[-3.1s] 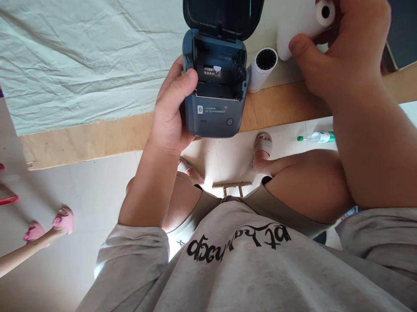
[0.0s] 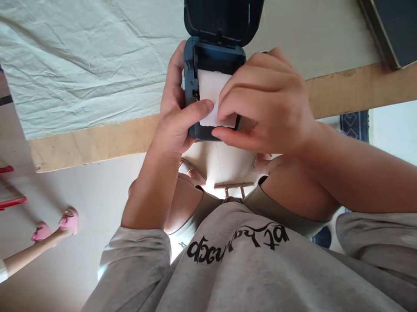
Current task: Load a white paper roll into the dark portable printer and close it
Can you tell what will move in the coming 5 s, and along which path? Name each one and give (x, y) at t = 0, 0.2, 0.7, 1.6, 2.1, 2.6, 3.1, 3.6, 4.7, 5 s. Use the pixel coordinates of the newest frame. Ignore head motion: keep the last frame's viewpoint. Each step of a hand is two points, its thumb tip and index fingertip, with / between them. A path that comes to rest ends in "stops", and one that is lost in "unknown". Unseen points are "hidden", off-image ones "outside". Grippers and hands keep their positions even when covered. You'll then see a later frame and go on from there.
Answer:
thick white paper roll with narrow core: (214, 91) (219, 93) (221, 115) (218, 121) (218, 118) (217, 116) (218, 112) (221, 86) (316, 22) (330, 12)
left hand: (210, 107)/(194, 42) (213, 103)/(197, 41) (214, 106)/(200, 44) (209, 87)/(208, 63) (188, 64)/(211, 70) (191, 82)/(192, 89) (182, 70)/(197, 74) (189, 69)/(209, 72) (191, 78)/(206, 78) (191, 74)/(208, 78)
right hand: (221, 124)/(226, 115) (267, 58)/(266, 13) (256, 67)/(251, 34) (227, 102)/(229, 54) (234, 97)/(230, 53) (233, 104)/(228, 52) (241, 102)/(240, 43) (304, 16)/(270, 19) unknown

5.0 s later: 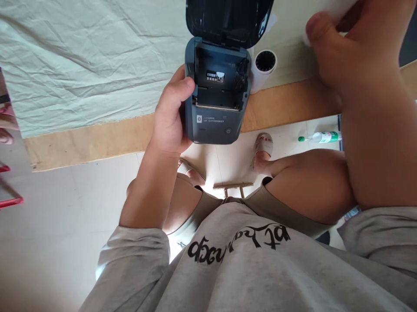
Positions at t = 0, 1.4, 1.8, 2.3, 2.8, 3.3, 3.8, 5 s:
thick white paper roll with narrow core: (329, 12) (318, 20) stops
thin white paper roll with wide core: (263, 69) (262, 75) (262, 68) (263, 76) hidden (232, 43) (215, 83) (222, 118)
left hand: (190, 71)/(208, 75) (194, 72)/(209, 72) (191, 68)/(209, 70) (196, 71)/(211, 69) (191, 69)/(211, 71) (183, 78)/(209, 73) (178, 74)/(208, 74) (205, 107)/(198, 45)
right hand: (302, 38)/outside (257, 96)/(249, 77) (262, 93)/(251, 64) (252, 95)/(248, 73) (270, 63)/outside (230, 83)/(236, 47) (235, 81)/(230, 84) (233, 98)/(227, 45)

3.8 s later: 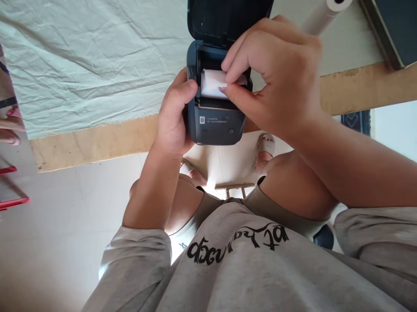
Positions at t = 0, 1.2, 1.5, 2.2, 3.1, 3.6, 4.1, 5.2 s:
thin white paper roll with wide core: (218, 84) (223, 121) (222, 118) (222, 118) (225, 89) (225, 100) (311, 35) (266, 58)
left hand: (181, 75)/(211, 75) (208, 108)/(201, 47) (208, 89)/(208, 63) (190, 79)/(206, 66) (192, 70)/(210, 69) (196, 74)/(220, 73) (194, 74)/(209, 68) (194, 71)/(210, 67)
right hand: (238, 82)/(232, 85) (236, 99)/(230, 46) (231, 106)/(225, 49) (248, 97)/(232, 44) outside/(271, 21) (234, 104)/(221, 71) (305, 38)/(284, 29) (323, 28)/outside

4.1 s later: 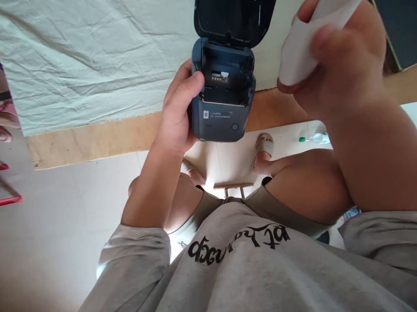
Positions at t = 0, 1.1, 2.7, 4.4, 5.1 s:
thick white paper roll with narrow core: (322, 22) (322, 22) (251, 58) (228, 103) (227, 117)
thin white paper roll with wide core: (316, 35) (270, 57) stops
left hand: (198, 71)/(212, 66) (198, 68)/(213, 65) (203, 64)/(216, 62) (214, 118)/(205, 41) (218, 85)/(218, 61)
right hand: (309, 38)/(288, 28) (325, 29)/outside (247, 85)/(251, 41) unknown

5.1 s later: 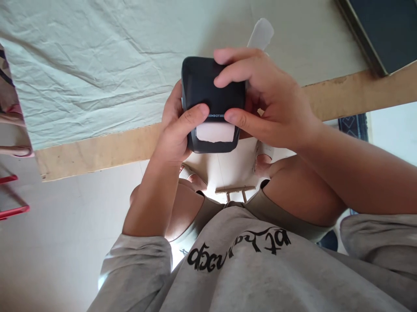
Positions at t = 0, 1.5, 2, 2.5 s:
dark portable printer: (213, 104) (212, 94) (218, 93) (215, 96)
thick white paper roll with narrow core: (216, 132) (212, 121) (216, 103) (217, 93)
left hand: (209, 101)/(208, 78) (175, 77)/(202, 66) (182, 72)/(205, 72) (191, 83)/(213, 72)
right hand: (232, 116)/(220, 86) (232, 115)/(217, 88) (247, 91)/(255, 61) (261, 73)/(249, 64)

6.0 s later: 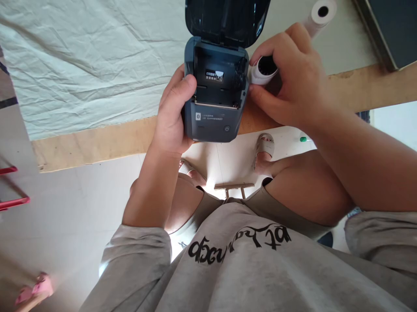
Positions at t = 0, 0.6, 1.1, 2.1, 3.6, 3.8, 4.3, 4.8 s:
dark portable printer: (215, 89) (215, 89) (215, 90) (216, 92) (217, 88) (220, 91) (221, 97) (220, 100)
thin white paper roll with wide core: (263, 71) (268, 70) (254, 77) (218, 95) (218, 117) (221, 121) stops
left hand: (188, 77)/(206, 67) (191, 76)/(207, 62) (188, 79)/(207, 66) (210, 113)/(197, 49) (208, 90)/(206, 68) (205, 93)/(210, 74) unknown

